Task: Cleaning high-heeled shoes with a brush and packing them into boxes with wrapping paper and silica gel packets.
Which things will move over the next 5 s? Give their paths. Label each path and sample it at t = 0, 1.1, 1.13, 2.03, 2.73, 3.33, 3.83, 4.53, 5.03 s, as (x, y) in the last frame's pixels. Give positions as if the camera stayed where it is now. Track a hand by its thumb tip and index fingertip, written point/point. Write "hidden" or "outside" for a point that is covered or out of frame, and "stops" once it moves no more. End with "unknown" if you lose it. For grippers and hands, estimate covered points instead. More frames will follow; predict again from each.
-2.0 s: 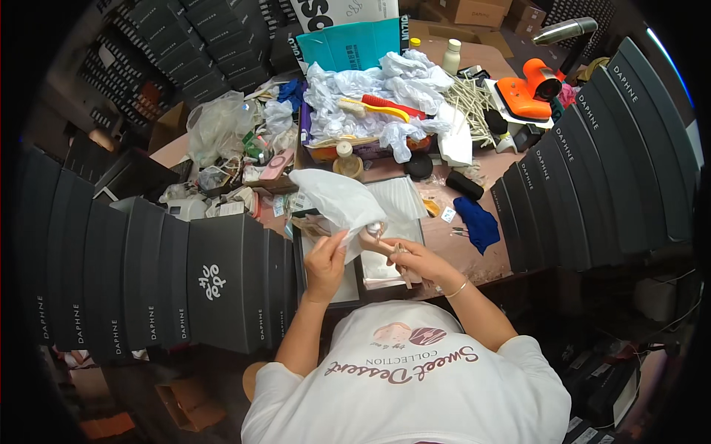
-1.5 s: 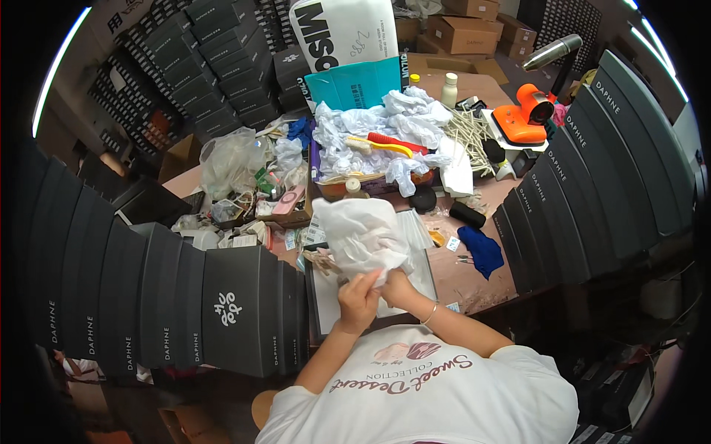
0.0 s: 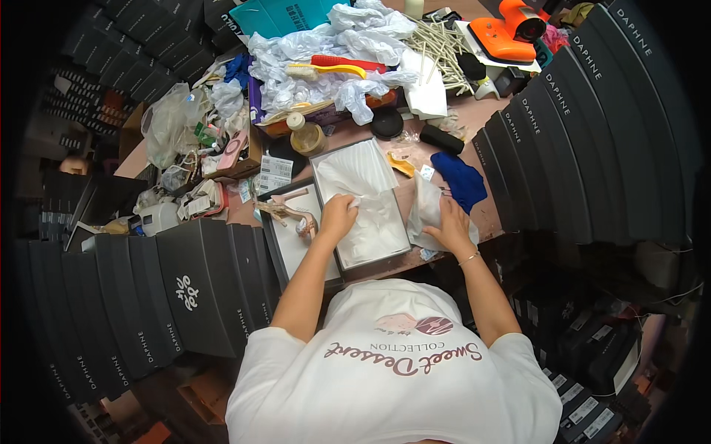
beige high-heeled sandal: (291, 215) (279, 221) (284, 219) (348, 271) (387, 259) (331, 275) (352, 261) (402, 249) hidden
white shoe dust bag: (375, 222) (274, 297) (271, 298) (321, 314) (316, 265) (257, 213) (296, 218) (361, 210) (433, 211)
left hand: (353, 212)/(349, 195) (283, 311)/(284, 310) (282, 314)/(284, 313) (350, 280)/(360, 260) (375, 292)/(387, 277) (254, 215)/(250, 207) (309, 234)/(317, 229) (361, 225)/(375, 209) (435, 289)/(458, 274)
right hand: (429, 228)/(442, 201) (316, 239)/(308, 229) (308, 223)/(303, 212) (341, 244)/(327, 225) (388, 274)/(386, 244) (397, 284)/(352, 253) (374, 251)/(355, 237) (433, 247)/(406, 238) (424, 225)/(418, 213)

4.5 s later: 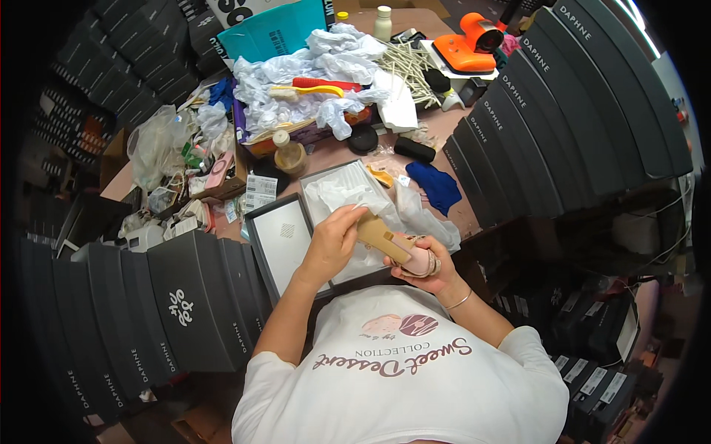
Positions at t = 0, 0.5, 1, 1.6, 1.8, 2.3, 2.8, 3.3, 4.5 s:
white shoe dust bag: (353, 204) (416, 203) (436, 209) stops
white ribbed wrapping paper: (341, 185) (341, 185) (341, 185) (341, 180) (330, 174) (296, 189) (349, 229) (346, 230) (355, 214)
silica gel packets: (340, 223) (340, 223) (352, 228) (344, 218) (344, 218) (340, 208) (367, 229) (350, 223) (350, 223)
left hand: (352, 224)/(363, 208) (426, 278)/(446, 258) (351, 238)/(346, 215) (311, 167)/(303, 167) (290, 155)/(286, 156) (228, 196)/(231, 191) (274, 287)/(270, 284) (288, 306)/(285, 302) (312, 243)/(294, 223)
right hand: (419, 240)/(393, 235) (408, 224)/(401, 215) (446, 223)/(445, 216) (370, 259)/(366, 255) (372, 256)/(367, 251) (395, 257)/(390, 252) (459, 169)/(451, 166) (315, 236)/(311, 202) (374, 262)/(368, 256)

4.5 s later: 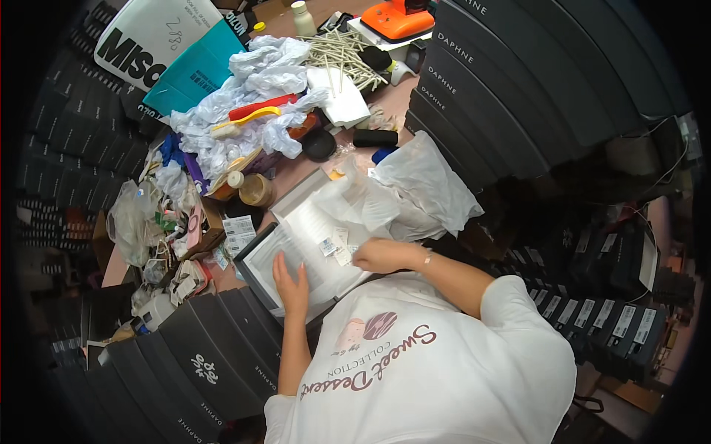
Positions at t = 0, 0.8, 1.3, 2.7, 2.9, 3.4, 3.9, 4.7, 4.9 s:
white shoe dust bag: (414, 223) (414, 223) (414, 223) (401, 188) (327, 205) (299, 275) (328, 222) (310, 199) (310, 199)
white shoe dust bag: (430, 186) (407, 166) (331, 243) hidden hidden hidden hidden hidden hidden
white ribbed wrapping paper: (333, 228) (316, 250) (321, 243) (347, 218) (347, 218) (347, 218) (347, 218) (324, 244) (319, 241)
dark gray Daphne box lid: (272, 272) (272, 272) (272, 272) (272, 272) (272, 272) (272, 272) (272, 272) (282, 283) (281, 283)
left hand: (303, 266)/(281, 252) (313, 267)/(291, 251) (290, 301)/(282, 296) (312, 208)/(322, 199) (306, 247)/(323, 230) (275, 278)/(253, 258) (355, 218)/(334, 215) (325, 283)/(314, 284) (332, 284)/(326, 288)
right hand: (368, 267)/(362, 261) (408, 201)/(400, 182) (347, 259)/(339, 247) (412, 155)/(394, 142) (332, 316)/(308, 317) (346, 284)/(324, 255) (388, 266)/(386, 252) (349, 260)/(337, 236) (348, 267)/(333, 242)

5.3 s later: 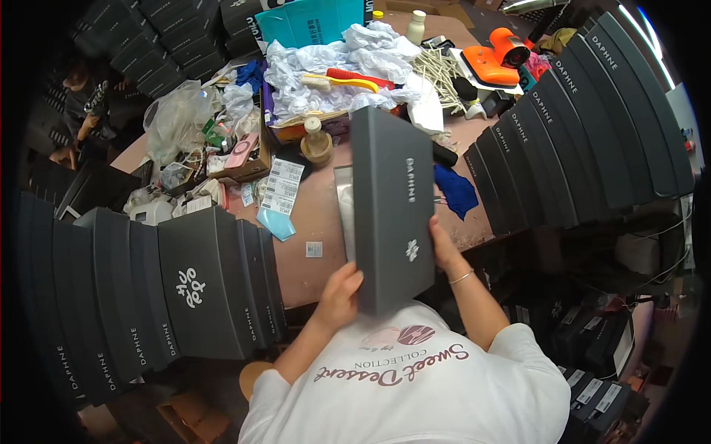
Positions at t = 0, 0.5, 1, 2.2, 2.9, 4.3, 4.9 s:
dark gray shoe box: (345, 211) (354, 225) (413, 268) (437, 351) (410, 355) hidden (431, 269)
dark gray Daphne box lid: (394, 211) (375, 215) (464, 290) (488, 363) (465, 366) hidden hidden
left hand: (359, 273)/(369, 266) (330, 251)/(322, 245) (378, 253)/(386, 254) (464, 322)/(455, 335) (438, 335)/(428, 342) (172, 299)/(155, 294) (416, 315)/(416, 303)
right hand: (431, 214)/(409, 214) (380, 215)/(387, 219) (437, 315)/(452, 286) (481, 370)/(468, 360) (448, 379)/(436, 370) (396, 345)/(394, 345) (423, 320)/(417, 320)

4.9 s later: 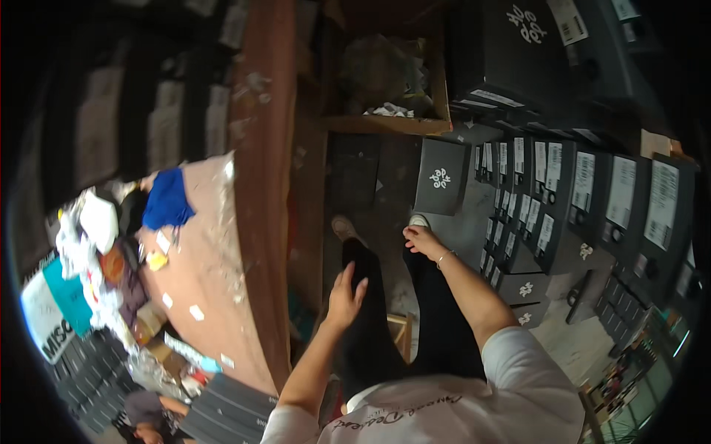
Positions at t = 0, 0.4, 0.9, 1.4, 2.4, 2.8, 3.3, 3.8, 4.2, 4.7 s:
dark gray shoe box: (353, 169) (353, 169) (356, 173) (439, 179) hidden hidden hidden hidden hidden hidden
dark gray shoe box: hidden hidden hidden hidden outside (224, 438) (206, 403) (191, 353) (164, 371) (164, 371)
gray box lid with white logo: hidden hidden hidden hidden outside (239, 428) (193, 338) (212, 298) (230, 375) (224, 365)
black high-heeled sandal: hidden hidden hidden hidden hidden hidden hidden hidden (168, 347) (175, 320)
left hand: (361, 279)/(350, 264) (346, 191)/(330, 183) (346, 177)/(326, 183) (412, 202)/(410, 209) outside outside (197, 403)/(201, 380) (207, 357)/(219, 341) (215, 413)/(213, 407) (227, 332)/(218, 320)
right hand: (404, 230)/(403, 233) (389, 197)/(385, 199) (380, 171)/(378, 180) (433, 210)/(447, 191) (288, 405)/(278, 388) (237, 441)/(216, 411) (153, 330)/(163, 333) (181, 310)/(199, 298) (222, 391)/(215, 379) (177, 302)/(178, 296)

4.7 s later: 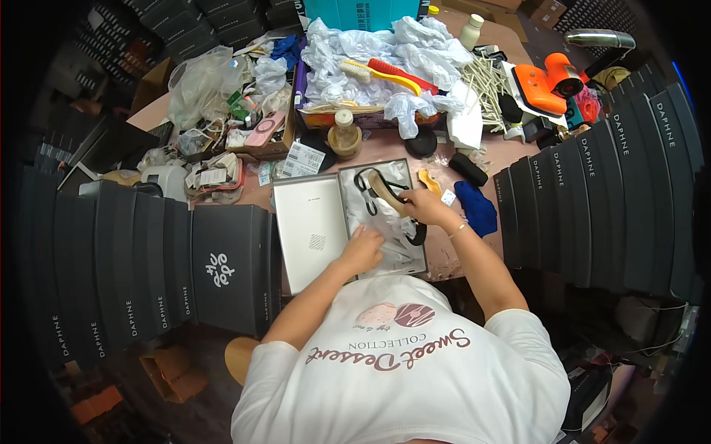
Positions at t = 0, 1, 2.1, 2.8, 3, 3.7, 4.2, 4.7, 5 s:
black high-heeled sandal: (389, 200) (346, 235) (315, 227) (302, 217) stops
black high-heeled sandal: hidden hidden hidden hidden hidden (369, 182) (404, 228) (462, 236) (465, 228)
white shoe dust bag: hidden hidden (387, 254) (378, 255) (403, 258) (354, 210) (357, 245) (407, 246) (402, 208)
white wrapping paper: (367, 213) (367, 213) (367, 213) (427, 208) (424, 216) stops
small translucent toe wrap: (402, 228) (358, 263) (478, 281) hidden hidden hidden hidden hidden hidden
left hand: (383, 252)/(382, 238) (345, 240)/(351, 228) (319, 232)/(308, 213) (371, 231)/(371, 209) (370, 223)/(369, 209) (313, 210)/(322, 201) (294, 219)/(316, 204) (362, 246)/(369, 238) (354, 219)/(362, 208)
right hand: (406, 205)/(402, 199) (391, 224)/(383, 206) (478, 275)/(479, 273) (379, 243)/(382, 233) (416, 257)/(420, 248) (370, 265)/(365, 257) (409, 216)/(400, 223) (464, 223)/(455, 225) (468, 213)/(456, 210)

